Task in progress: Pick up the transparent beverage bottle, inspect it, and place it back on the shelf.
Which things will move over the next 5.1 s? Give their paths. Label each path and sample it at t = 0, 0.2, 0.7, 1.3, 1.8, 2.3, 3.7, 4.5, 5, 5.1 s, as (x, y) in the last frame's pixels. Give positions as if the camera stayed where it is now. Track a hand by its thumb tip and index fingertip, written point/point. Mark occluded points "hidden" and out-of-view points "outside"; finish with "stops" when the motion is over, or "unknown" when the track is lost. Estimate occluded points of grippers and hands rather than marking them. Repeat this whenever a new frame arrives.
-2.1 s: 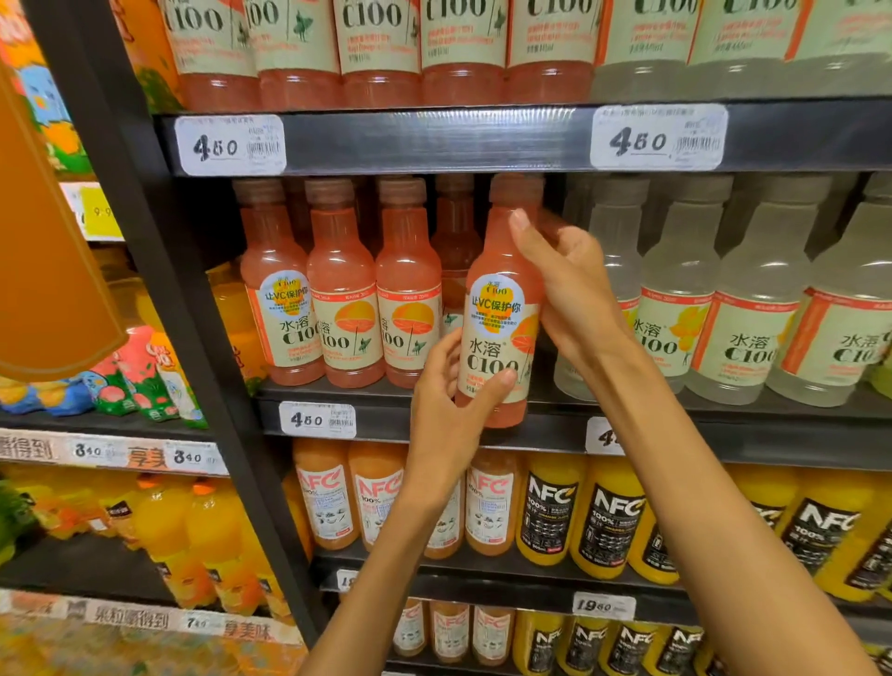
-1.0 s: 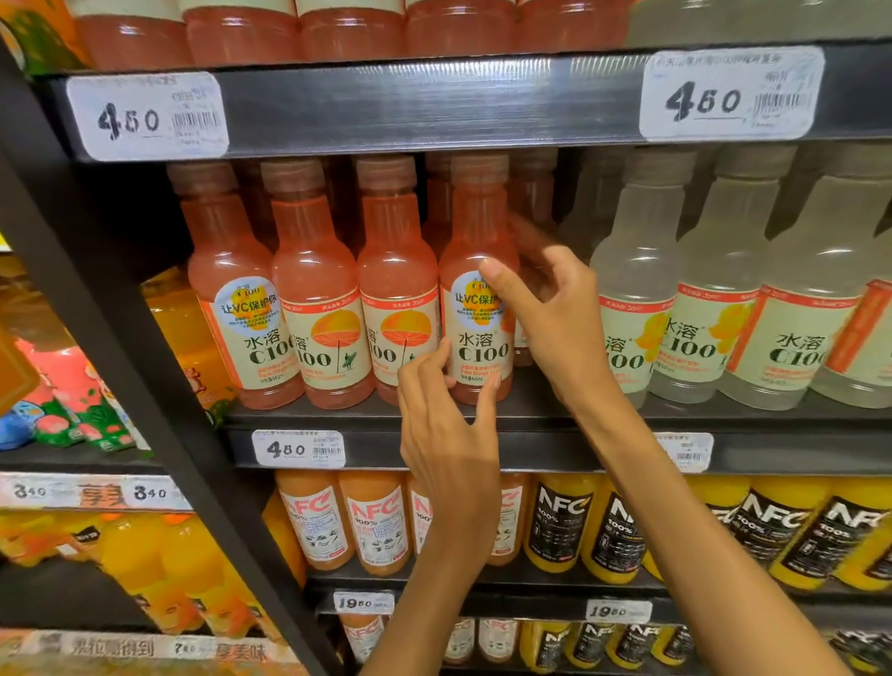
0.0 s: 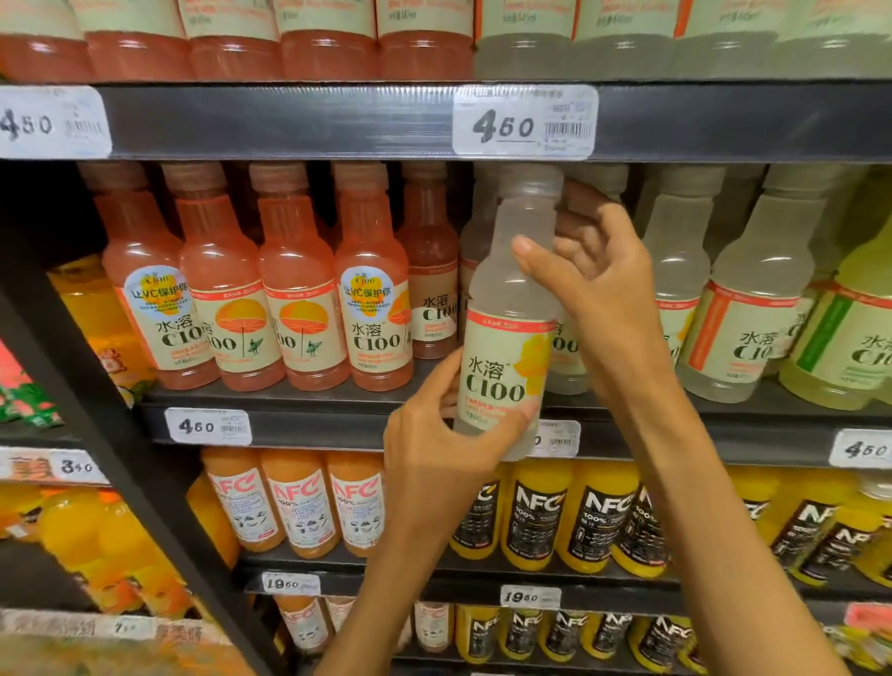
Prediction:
transparent C100 beverage bottle: (511, 314) (537, 362) (515, 428) (502, 427) (510, 439) (512, 447) (523, 450) (501, 406) (502, 423) (504, 400)
left hand: (533, 403)/(491, 346) (536, 457)/(532, 411) (474, 420)/(570, 450) (438, 449)/(522, 449) (458, 441)/(559, 461) (469, 415)/(555, 512) (538, 587)/(486, 434) (454, 461)/(496, 434) (427, 427)/(488, 420) (490, 441)/(492, 405)
right hand: (511, 242)/(546, 211) (524, 248)/(511, 240) (534, 239)/(476, 259) (498, 221)/(463, 260) (497, 237)/(446, 274) (480, 325)/(470, 349) (540, 361)/(465, 272) (495, 266)/(478, 265) (488, 259)/(466, 275) (489, 237)/(477, 256)

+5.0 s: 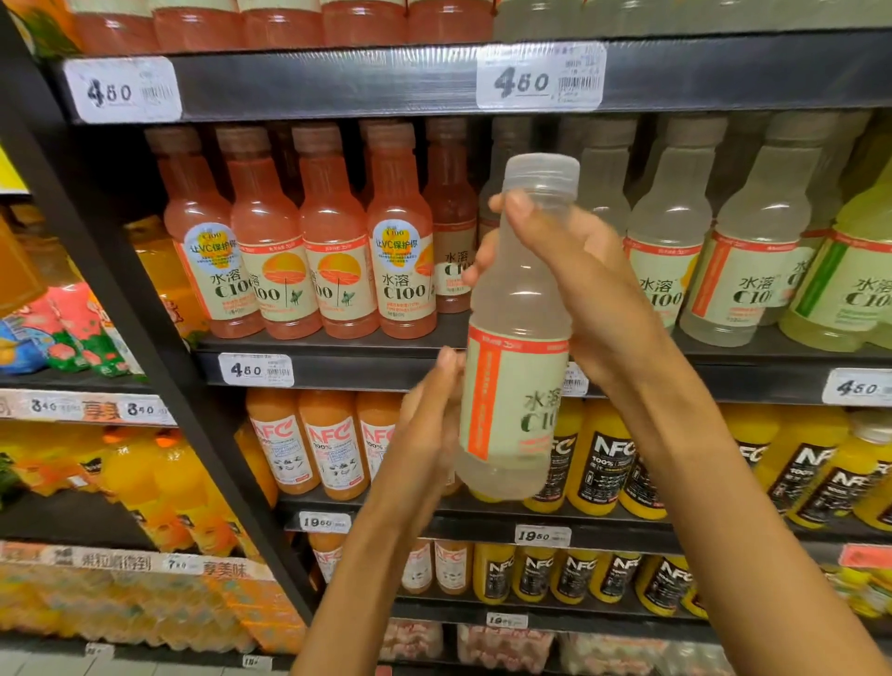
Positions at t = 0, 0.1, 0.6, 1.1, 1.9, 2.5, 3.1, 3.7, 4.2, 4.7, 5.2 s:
transparent C100 beverage bottle: (519, 330) (520, 313) (496, 263) (478, 241) (470, 231) stops
transparent C100 beverage bottle: (601, 220) (601, 220) (601, 220) (601, 220) (601, 220) (585, 232) (593, 253) (561, 306) (574, 316) (572, 351) (545, 365)
left hand: (453, 349)/(506, 347) (508, 356)/(510, 333) (482, 321)/(473, 292) (495, 325)/(447, 286) (484, 316)/(440, 282) (589, 324)/(546, 263) (619, 346)/(559, 276) (532, 349)/(572, 344) (546, 356)/(569, 351) (548, 370)/(564, 374) (519, 347)/(597, 356)
right hand: (507, 194)/(489, 211) (508, 178)/(497, 200) (493, 195)/(498, 168) (468, 188)/(484, 167) (466, 221)/(483, 217) (575, 183)/(612, 177) (620, 145)/(608, 134) (562, 169)/(548, 176) (569, 160)/(554, 193) (579, 185)/(555, 208) (547, 269)/(529, 279)

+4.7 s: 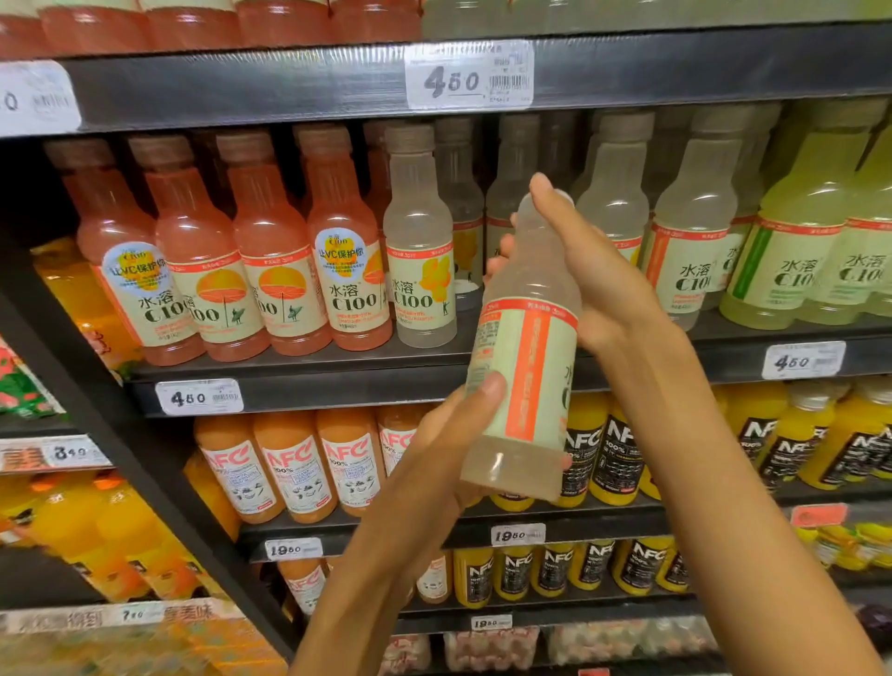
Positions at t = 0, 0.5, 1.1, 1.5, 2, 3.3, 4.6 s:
transparent C100 beverage bottle: (525, 351) (497, 369) (529, 309) (549, 344) (513, 335) (526, 331) (501, 241)
left hand: (500, 374)/(521, 375) (462, 357)/(544, 358) (570, 459)/(517, 368) (545, 467)/(503, 353) (528, 415)/(499, 359) (485, 358)/(581, 382) (509, 337)/(464, 287)
right hand: (519, 184)/(500, 208) (496, 269)/(479, 281) (571, 198)/(514, 150) (635, 256)/(549, 150) (527, 203)/(487, 209) (556, 169)/(481, 187) (505, 168)/(514, 205)

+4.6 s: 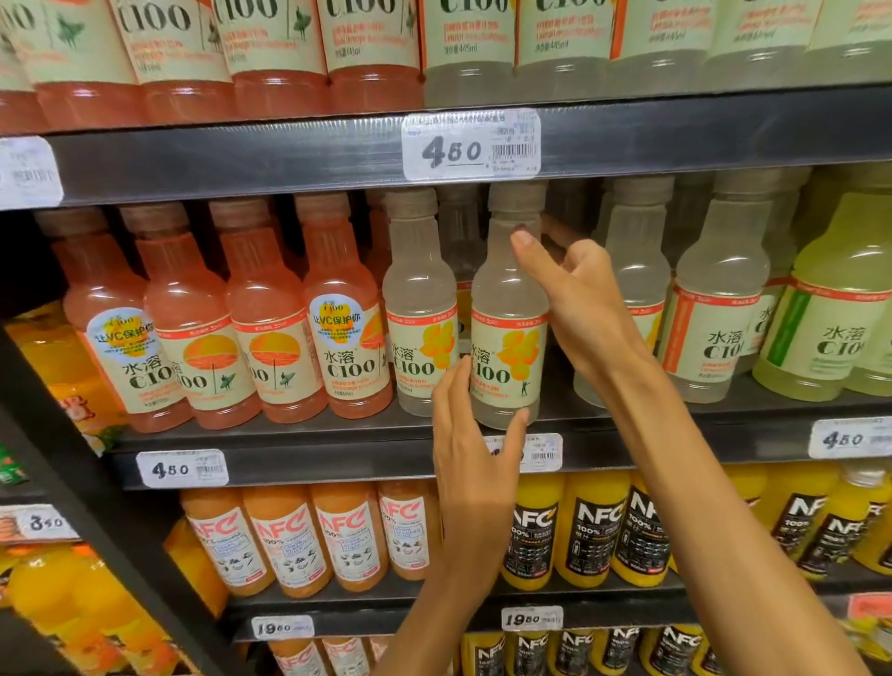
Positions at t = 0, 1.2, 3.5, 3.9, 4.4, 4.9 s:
transparent C100 beverage bottle: (629, 290) (629, 290) (670, 453) (707, 401) (725, 468) (716, 392)
left hand: (518, 408)/(468, 353) (620, 392)/(565, 322) (778, 461)/(685, 393) (784, 573)/(700, 458) (663, 498)/(626, 404) (768, 510)/(672, 423)
right hand: (511, 232)/(522, 267) (617, 261)/(640, 258) (618, 297)/(584, 331) (715, 224)/(661, 213) (747, 534)/(747, 445) (694, 266)/(687, 290)

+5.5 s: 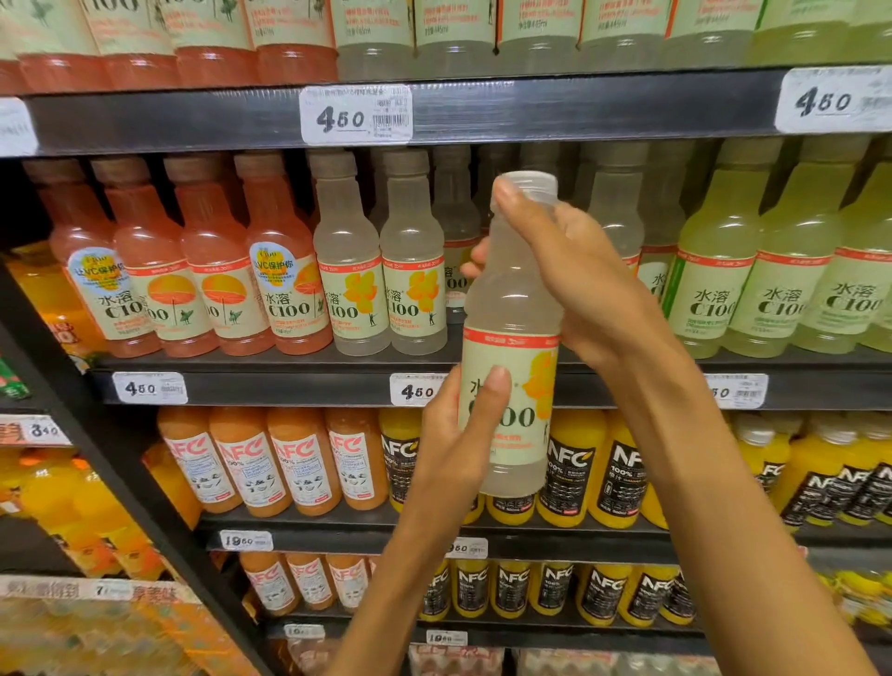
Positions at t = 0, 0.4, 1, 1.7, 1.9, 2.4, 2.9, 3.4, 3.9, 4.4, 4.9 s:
transparent C100 beverage bottle: (511, 337) (517, 333) (510, 336) (524, 380) (528, 382) (512, 293) (489, 264) (476, 254) stops
transparent C100 beverage bottle: (612, 244) (612, 244) (612, 244) (612, 244) (612, 244) (612, 244) (612, 244) (612, 244) (612, 244) (593, 270) (565, 362)
left hand: (508, 374)/(525, 361) (485, 360)/(518, 354) (536, 436)/(509, 360) (508, 386)/(560, 370) (526, 399)/(567, 384) (537, 375)/(503, 314) (504, 340)/(452, 300) (491, 334)/(443, 300) (557, 328)/(535, 278) (633, 374)/(574, 306) (585, 426)/(568, 381)
right hand: (492, 189)/(485, 207) (507, 189)/(489, 194) (470, 277)/(466, 204) (490, 271)/(453, 301) (492, 267)/(459, 295) (504, 206)/(492, 195) (485, 198)/(488, 209) (481, 210)/(480, 232) (595, 220)/(642, 212) (577, 246)/(609, 212) (583, 233)/(563, 248)

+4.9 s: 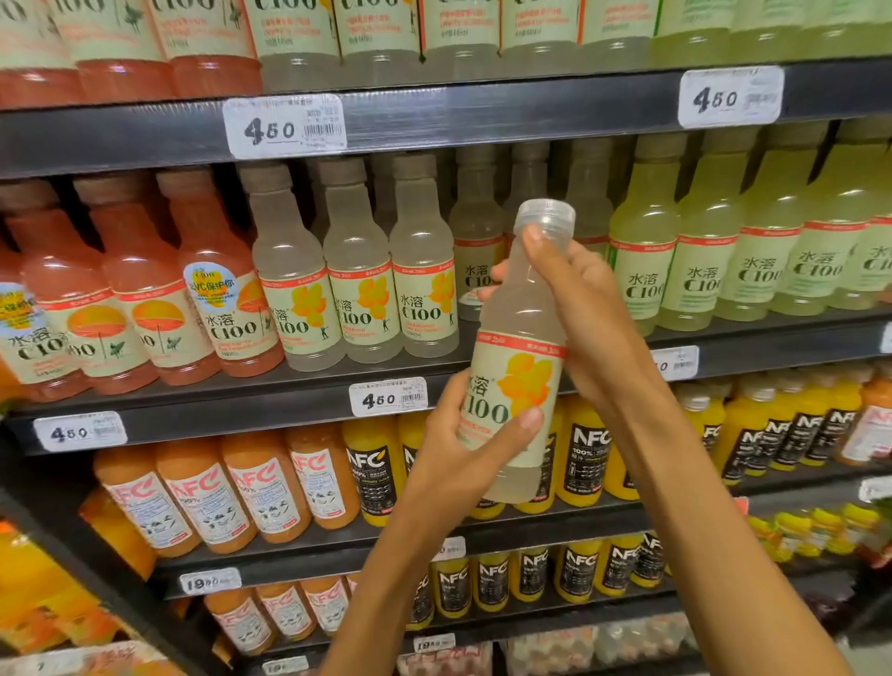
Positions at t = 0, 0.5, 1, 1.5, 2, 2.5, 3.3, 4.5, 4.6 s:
transparent C100 beverage bottle: (519, 354) (591, 371) (684, 379) (667, 387) (642, 358) (625, 338) (564, 278) (483, 252) (482, 252)
left hand: (542, 413)/(523, 372) (571, 413)/(592, 406) (662, 407)/(723, 425) (686, 382)/(735, 397) (656, 401)/(644, 387) (620, 413)/(569, 335) (588, 340)/(552, 300) (502, 334)/(455, 303) (500, 334)/(453, 303)
right hand: (522, 230)/(505, 246) (608, 217)/(554, 252) (668, 234)/(617, 265) (642, 246)/(582, 281) (631, 223)/(590, 238) (703, 310)/(628, 236) (569, 177)/(541, 201) (473, 212)/(500, 214) (473, 217)/(502, 221)

